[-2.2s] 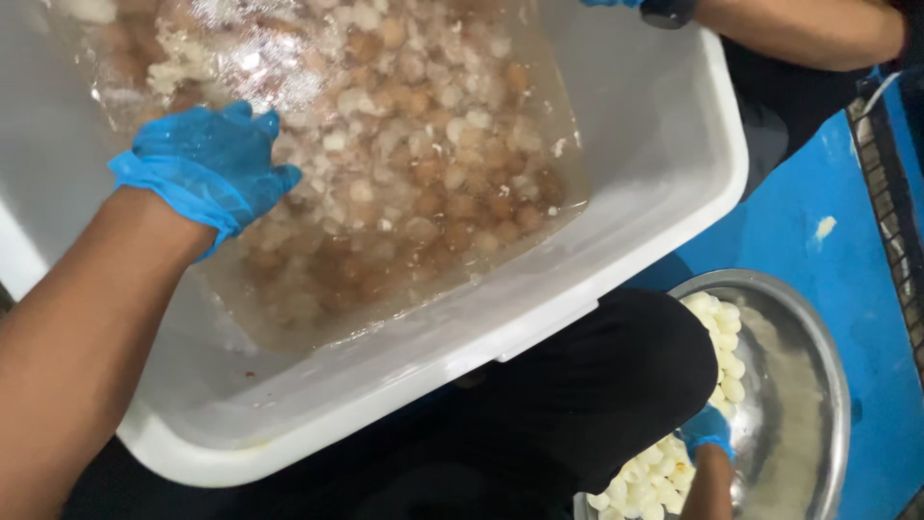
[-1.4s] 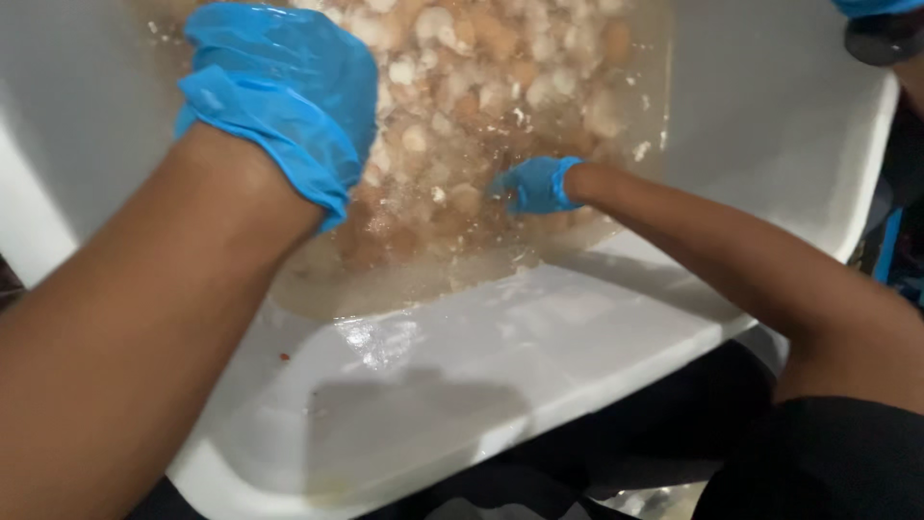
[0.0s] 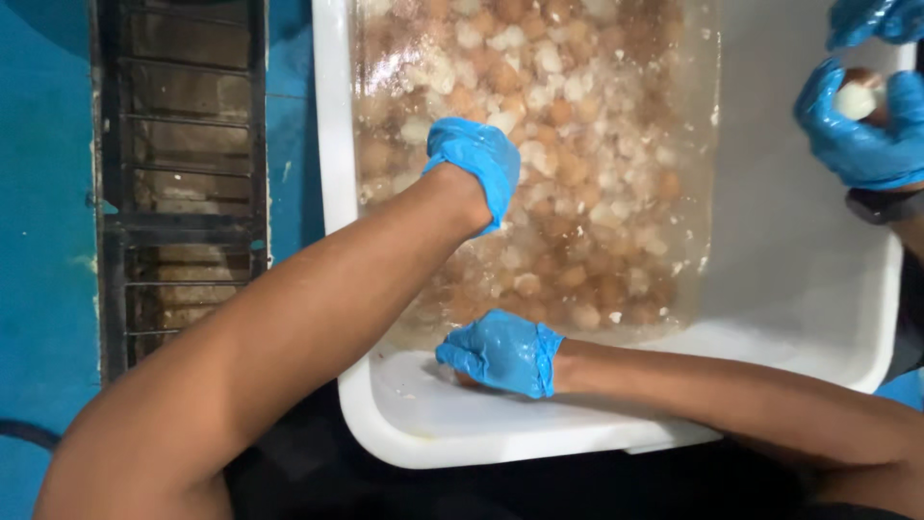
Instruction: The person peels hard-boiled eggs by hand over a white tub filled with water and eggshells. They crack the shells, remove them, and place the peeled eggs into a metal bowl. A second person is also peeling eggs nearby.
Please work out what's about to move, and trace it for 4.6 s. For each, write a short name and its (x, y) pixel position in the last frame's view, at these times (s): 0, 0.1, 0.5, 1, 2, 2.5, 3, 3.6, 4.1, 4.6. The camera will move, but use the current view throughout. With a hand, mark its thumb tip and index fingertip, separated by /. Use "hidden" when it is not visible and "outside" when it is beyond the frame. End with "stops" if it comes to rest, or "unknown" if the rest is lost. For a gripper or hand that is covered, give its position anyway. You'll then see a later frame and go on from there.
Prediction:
dark brown boiled egg: (465, 377) (465, 373) (465, 356) (483, 337) (574, 195) (578, 166) (590, 170) (597, 170) (596, 176) (608, 166)
left hand: (473, 194)/(480, 180) (468, 197)/(475, 182) (469, 196)/(480, 184) (485, 177)/(488, 174) (588, 228)/(586, 132) (584, 172)/(587, 120) (561, 167)/(602, 115) (572, 175)/(603, 131) (553, 136)/(555, 119) (592, 164)/(593, 128)
right hand: (442, 363)/(451, 371) (448, 363)/(449, 363) (459, 370)/(453, 355) (476, 359)/(465, 331) (632, 162)/(573, 151) (573, 200)/(587, 130) (590, 194)/(601, 135) (597, 192)/(603, 127) (617, 197)/(611, 135) (598, 196)/(618, 141)

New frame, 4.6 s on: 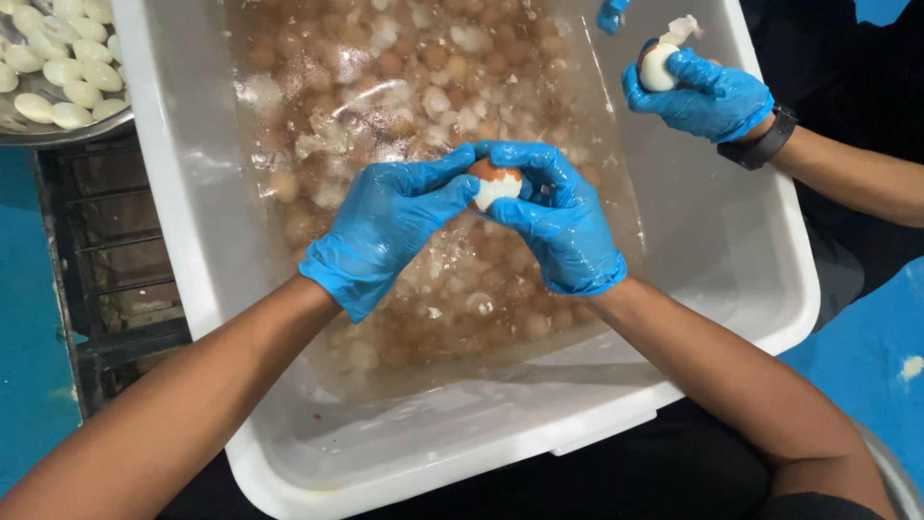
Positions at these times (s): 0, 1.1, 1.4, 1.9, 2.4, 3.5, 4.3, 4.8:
left hand: (472, 187)/(475, 153) (457, 168)/(461, 130) (481, 209)/(461, 155) (464, 197)/(469, 135) (477, 192)/(470, 156) (463, 186)/(470, 155) (458, 193)/(468, 169) (461, 197)/(468, 165)
right hand: (495, 213)/(498, 158) (505, 189)/(510, 128) (486, 219)/(489, 158) (482, 225)/(483, 161) (481, 232)/(484, 162) (487, 226)/(491, 159) (482, 227)/(487, 160) (482, 229)/(486, 166)

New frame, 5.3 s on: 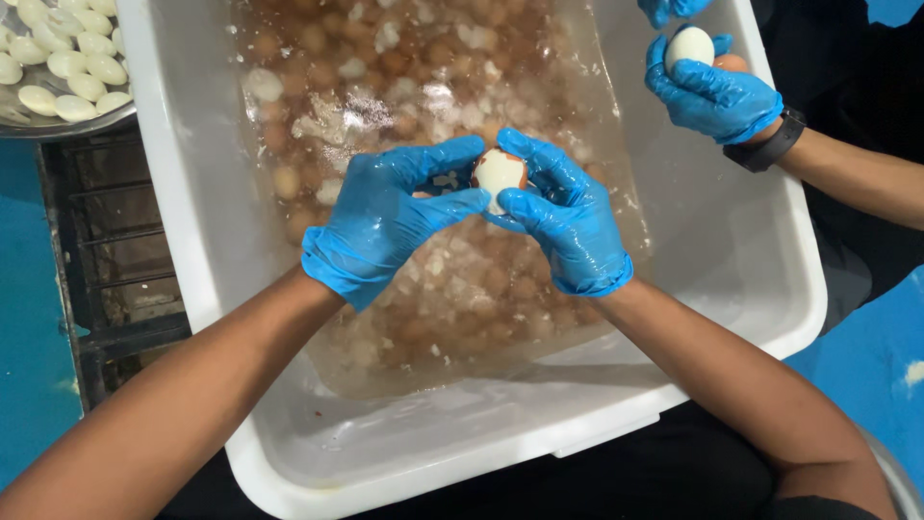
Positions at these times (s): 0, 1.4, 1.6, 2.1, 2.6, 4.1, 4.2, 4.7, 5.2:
dark brown boiled egg: (500, 178) (494, 180) (496, 179) (493, 195) (501, 189) (499, 188) (499, 190) (497, 195) (492, 194)
left hand: (475, 201)/(473, 147) (455, 171)/(468, 138) (486, 191)/(481, 139) (477, 195)/(482, 147) (465, 174)/(471, 139) (454, 181)/(483, 139) (462, 195)/(482, 148) (475, 193)/(486, 149) (471, 191)/(479, 151)
right hand: (507, 200)/(510, 138) (511, 206)/(504, 144) (511, 198)/(504, 146) (509, 204)/(499, 158) (534, 190)/(509, 151) (522, 179)/(507, 149) (520, 181)/(505, 151) (521, 187)/(505, 154) (517, 192)/(503, 157)

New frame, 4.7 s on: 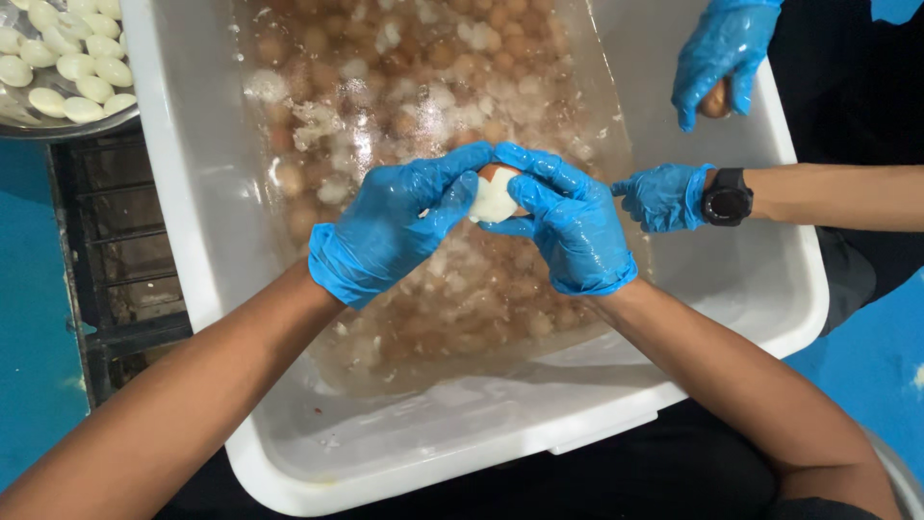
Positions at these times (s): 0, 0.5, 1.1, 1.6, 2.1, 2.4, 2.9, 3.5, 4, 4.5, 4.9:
dark brown boiled egg: (497, 194) (492, 193) (510, 190) (496, 203) (496, 227) (490, 213) (501, 210) (480, 202) (433, 190) (450, 221) (421, 197)
left hand: (474, 191)/(485, 147) (470, 190)/(479, 149) (455, 189)/(472, 150) (500, 219)/(483, 150) (497, 246)/(515, 181) (485, 206)/(500, 170) (466, 188)/(488, 165) (492, 220)/(494, 166) (432, 145)/(455, 169) (462, 158)/(478, 205) (447, 157)/(449, 184)
right hand: (521, 185)/(505, 152) (517, 191)/(503, 156) (508, 198)/(499, 150) (513, 188)/(492, 169) (535, 162)/(496, 140) (502, 195)/(499, 126) (499, 212)/(501, 123) (513, 182)/(490, 174) (492, 213)/(480, 165) (488, 207)/(474, 182) (512, 167)/(495, 140)

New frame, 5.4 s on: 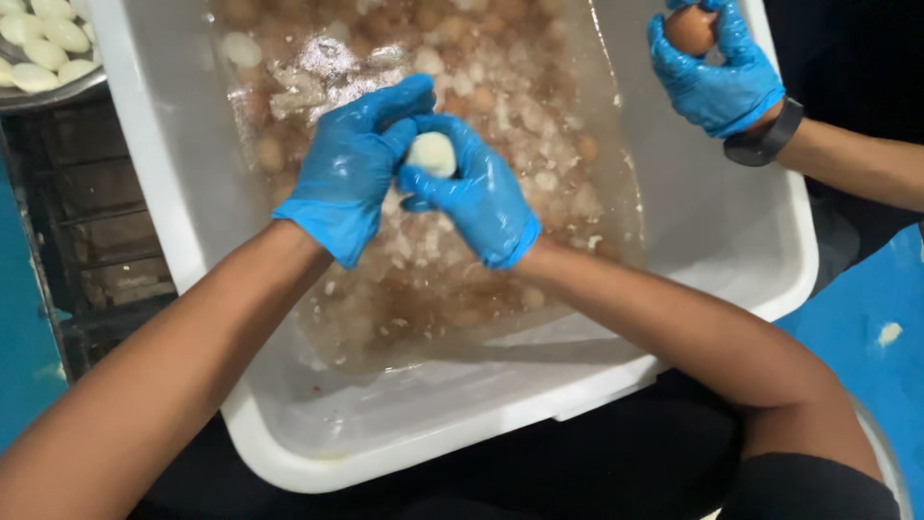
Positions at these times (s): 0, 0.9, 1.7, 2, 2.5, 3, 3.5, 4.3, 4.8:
dark brown boiled egg: (429, 157) (651, 251) hidden hidden hidden hidden hidden hidden hidden
light brown boiled egg: hidden hidden hidden hidden hidden hidden hidden (390, 373) (477, 239)
left hand: (410, 126)/(421, 86) (394, 219)/(356, 225) (392, 234)/(362, 233) (389, 242)/(368, 236) (401, 248)/(395, 237) (399, 247)/(407, 235) (400, 150)/(394, 147) (425, 196)/(414, 185) (431, 169)/(445, 189)
right hand: (413, 178)/(412, 131) (648, 240)/(637, 238) (729, 154)/(721, 136) (550, 276)/(535, 258) (577, 320)/(570, 310) (514, 369)/(516, 355) (356, 383)/(364, 362) (384, 389)/(370, 382) (473, 229)/(447, 225)

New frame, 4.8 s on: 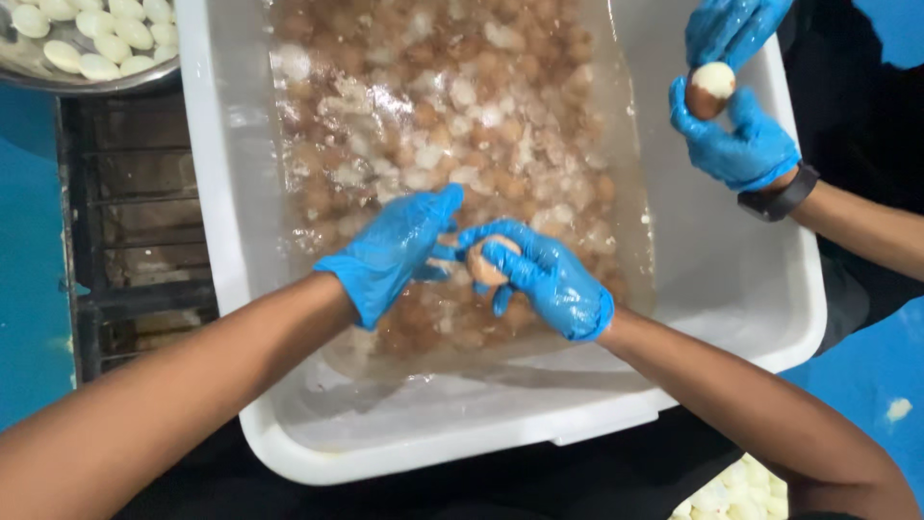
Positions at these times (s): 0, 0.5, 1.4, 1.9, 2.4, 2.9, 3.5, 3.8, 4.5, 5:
light brown boiled egg: (492, 260) (480, 236) (471, 229) (471, 232) (482, 230) (479, 227) (481, 228) (492, 225) (491, 231) (486, 235)
left hand: (455, 189)/(465, 210) (474, 229)/(491, 209) (458, 215)/(461, 191) (448, 207)/(455, 185) (480, 242)/(478, 198) (459, 214)/(464, 188) (456, 213)/(459, 181) (449, 195)/(460, 174) (474, 218)/(481, 200) (465, 217)/(469, 193)
right hand: (490, 250)/(464, 244) (506, 220)/(469, 202) (477, 261)/(471, 196) (477, 250)/(468, 202) (509, 212)/(488, 194) (487, 238)/(480, 194) (495, 250)/(488, 198) (503, 252)/(496, 188) (501, 253)/(496, 197) (497, 257)/(496, 204)

